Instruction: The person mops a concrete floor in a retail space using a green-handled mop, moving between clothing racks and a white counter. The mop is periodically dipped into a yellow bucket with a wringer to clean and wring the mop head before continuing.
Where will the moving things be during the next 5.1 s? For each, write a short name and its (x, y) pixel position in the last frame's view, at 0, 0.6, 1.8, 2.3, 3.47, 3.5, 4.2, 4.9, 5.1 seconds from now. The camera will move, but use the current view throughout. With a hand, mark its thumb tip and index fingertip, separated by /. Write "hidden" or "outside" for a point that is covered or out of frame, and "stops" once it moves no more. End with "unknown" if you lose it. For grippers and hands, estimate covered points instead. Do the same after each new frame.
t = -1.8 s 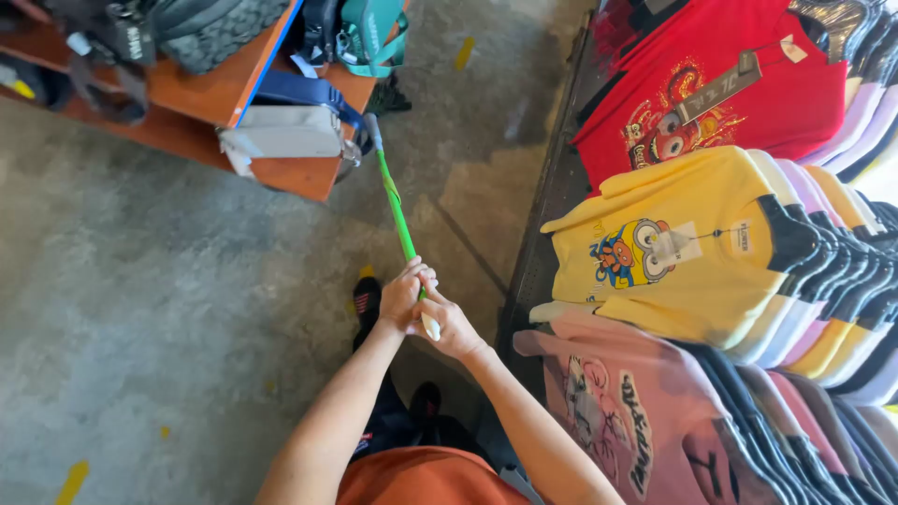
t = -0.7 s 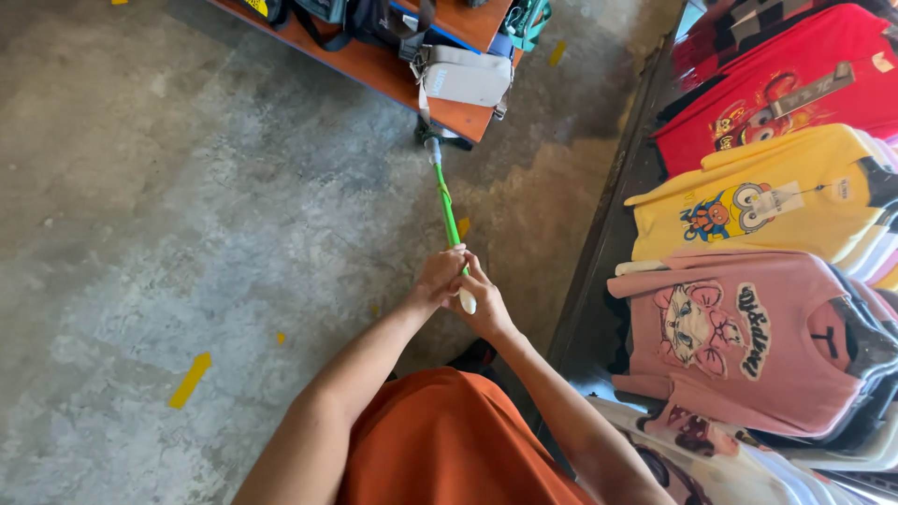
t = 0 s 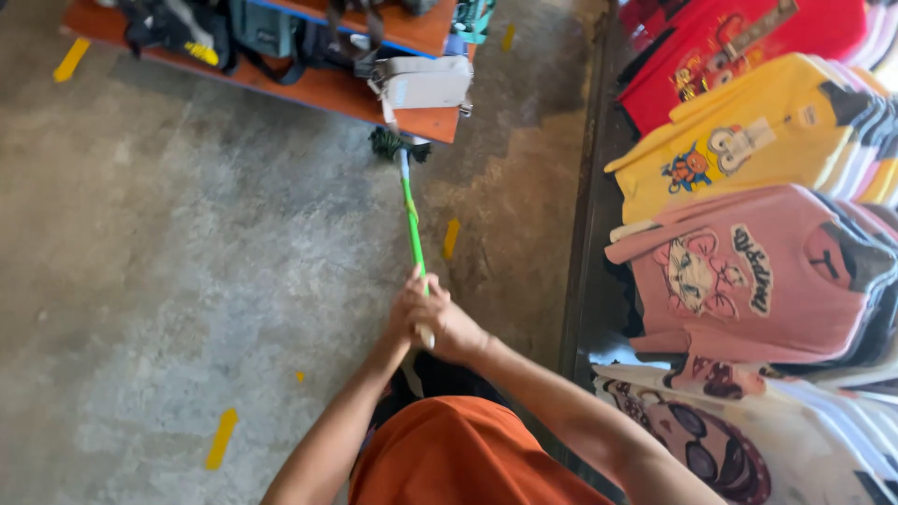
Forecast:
green-handled string mop: (414, 224) (494, 214) (544, 157) (558, 169) (633, 266) (639, 276) (606, 291) (570, 259) (565, 299)
left hand: (443, 316)/(440, 294) (509, 282)/(507, 276) (531, 227)/(528, 218) (539, 238)/(537, 231) (618, 346)/(621, 343) (622, 354)/(628, 352) (600, 366)/(597, 364) (569, 326)/(568, 330) (572, 394)/(568, 390)
right hand: (413, 341)/(409, 331) (483, 312)/(489, 306) (500, 249)/(506, 244) (519, 238)/(530, 240) (603, 350)/(629, 358) (608, 364)/(633, 372) (632, 420)/(641, 425) (597, 381)/(586, 366) (585, 487)/(606, 470)

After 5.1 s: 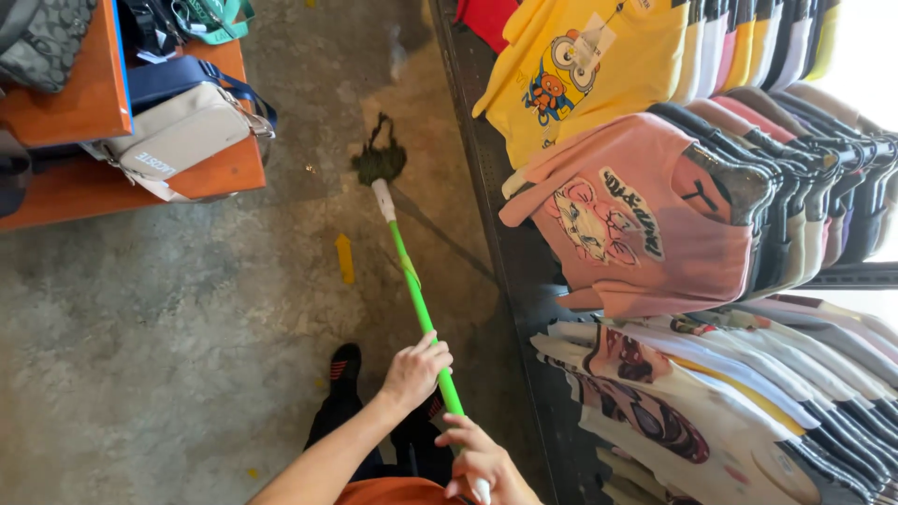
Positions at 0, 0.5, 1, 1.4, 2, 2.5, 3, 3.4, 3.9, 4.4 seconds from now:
green-handled string mop: (411, 278) (363, 191) (356, 280) (308, 283) (302, 374) (254, 332) (185, 270) (152, 329) (177, 335) (292, 325)
left hand: (447, 369)/(442, 366) (387, 253)/(387, 254) (403, 377)/(394, 377) (352, 349)/(347, 349) (375, 445)/(364, 442) (308, 424)/(305, 417) (259, 338)/(258, 336) (230, 429)/(232, 404) (267, 407)/(261, 405) (327, 397)/(325, 397)
right hand: (445, 486)/(459, 468) (368, 343)/(383, 331) (363, 474)/(385, 464) (304, 449)/(315, 439) outside outside (210, 425)/(220, 417) outside outside (252, 494)/(265, 498)

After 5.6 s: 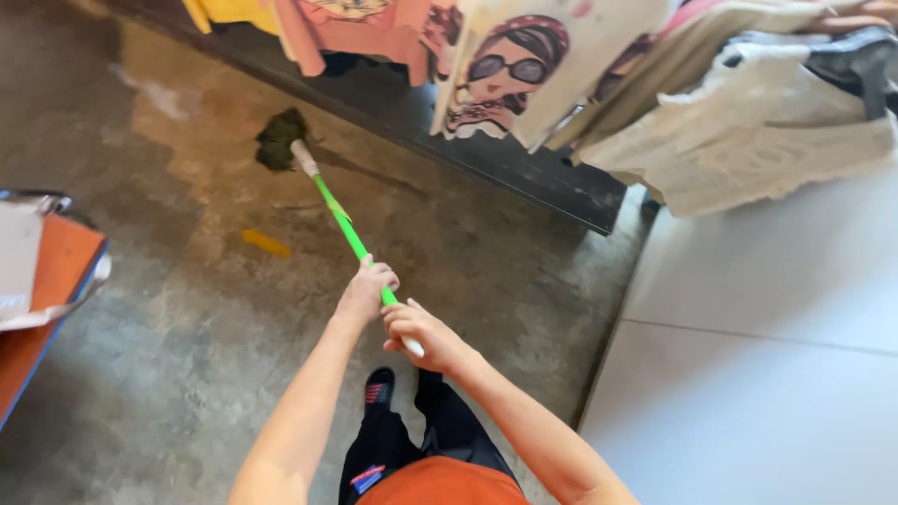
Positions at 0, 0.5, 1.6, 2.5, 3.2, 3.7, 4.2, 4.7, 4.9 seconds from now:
green-handled string mop: (347, 226) (439, 251) (486, 378) (537, 396) (514, 462) (590, 375) (600, 400) (561, 417) (600, 380)
left hand: (391, 296)/(393, 293) (469, 327)/(465, 321) (480, 456)/(486, 452) (499, 455)/(507, 452) outside (551, 413)/(553, 414) (551, 422)/(555, 420) (493, 473)/(492, 462) (533, 428)/(532, 420)
right hand: (392, 348)/(397, 341) (448, 380)/(460, 376) outside outside outside (539, 485)/(553, 491) (518, 484)/(534, 502) outside (497, 473)/(513, 489)

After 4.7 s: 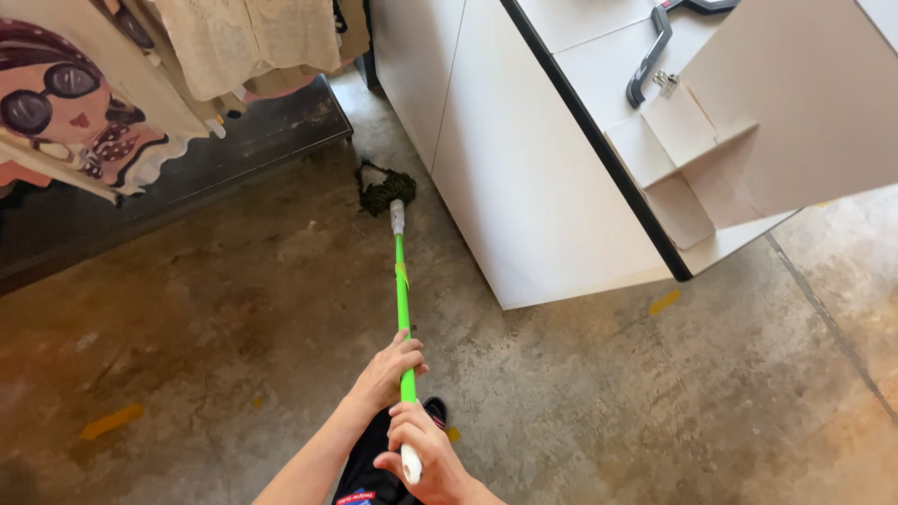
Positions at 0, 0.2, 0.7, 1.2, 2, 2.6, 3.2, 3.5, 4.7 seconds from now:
green-handled string mop: (401, 285) (402, 233) (407, 146) (494, 279) (527, 316) (489, 284) (539, 293) (492, 219) (405, 102)
left hand: (426, 370)/(416, 365) (421, 312)/(414, 308) (431, 214)/(427, 210) (525, 356)/(528, 354) (564, 378)/(564, 377) (540, 359)/(526, 350) (571, 355)/(570, 350) (529, 279)/(528, 272) (445, 168)/(445, 161)
right hand: (374, 465)/(394, 445) (377, 370)/(397, 366) (403, 242)/(417, 238) (541, 423)/(555, 419) (627, 465)/(637, 459) (556, 439)/(569, 426) (607, 445)/(615, 432) (549, 330)/(556, 319) (438, 199)/(440, 175)

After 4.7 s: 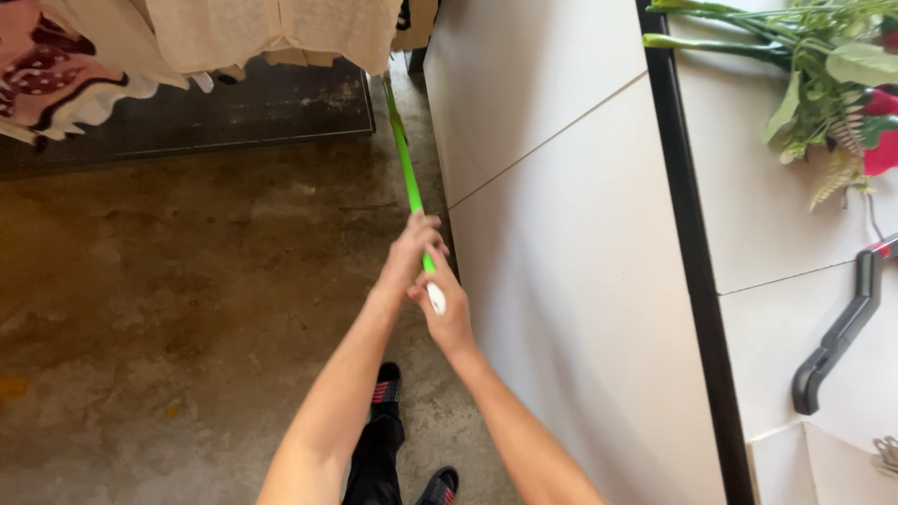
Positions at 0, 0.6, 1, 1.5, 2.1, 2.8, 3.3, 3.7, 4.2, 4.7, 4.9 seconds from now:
green-handled string mop: (406, 157) (398, 185) (420, 339) (433, 395) (401, 497) outside outside outside outside outside outside
left hand: (435, 242)/(438, 234) (434, 291)/(431, 283) (497, 476)/(480, 470) (500, 438)/(489, 442) outside outside outside outside outside outside outside
right hand: (414, 290)/(424, 264) (407, 339)/(416, 327) outside outside outside outside outside outside outside outside outside

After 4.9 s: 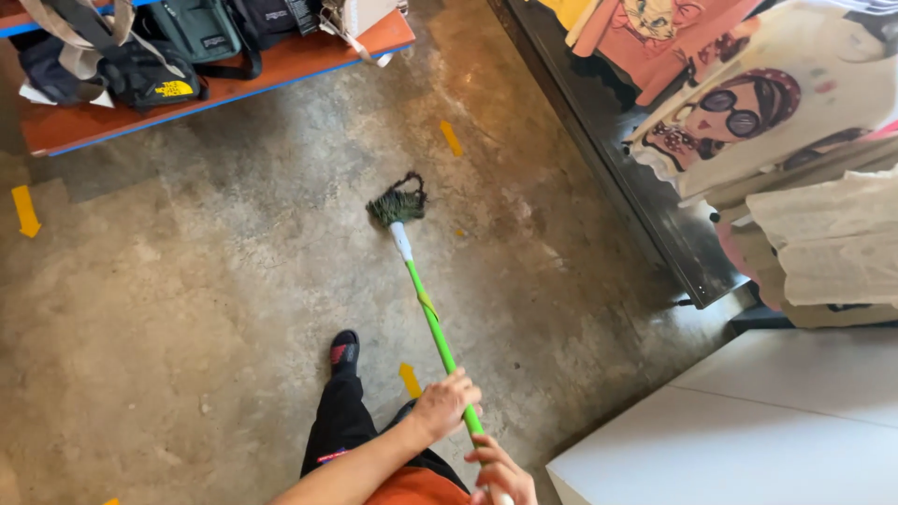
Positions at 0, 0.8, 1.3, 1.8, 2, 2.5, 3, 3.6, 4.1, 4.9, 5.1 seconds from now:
green-handled string mop: (428, 311) (350, 231) (320, 144) (308, 174) (291, 140) (403, 256) (274, 209) (345, 260) (325, 273) (472, 339) (491, 398)
left hand: (474, 405)/(468, 399) (377, 313)/(373, 310) (360, 211)/(360, 210) (354, 243)/(358, 243) (341, 207)/(341, 203) (487, 318)/(481, 310) (340, 252)/(344, 251) (412, 292)/(409, 289) (389, 300)/(394, 302) (494, 407)/(495, 410) (515, 485)/(518, 487)
right hand: (469, 488)/(478, 478) (361, 372)/(368, 374) (344, 248)/(352, 242) (367, 298)/(367, 288) (330, 243)/(337, 236) (563, 344)/(558, 345) (365, 268)/(365, 266) (486, 317)/(480, 308) (463, 317)/(457, 317) outside outside

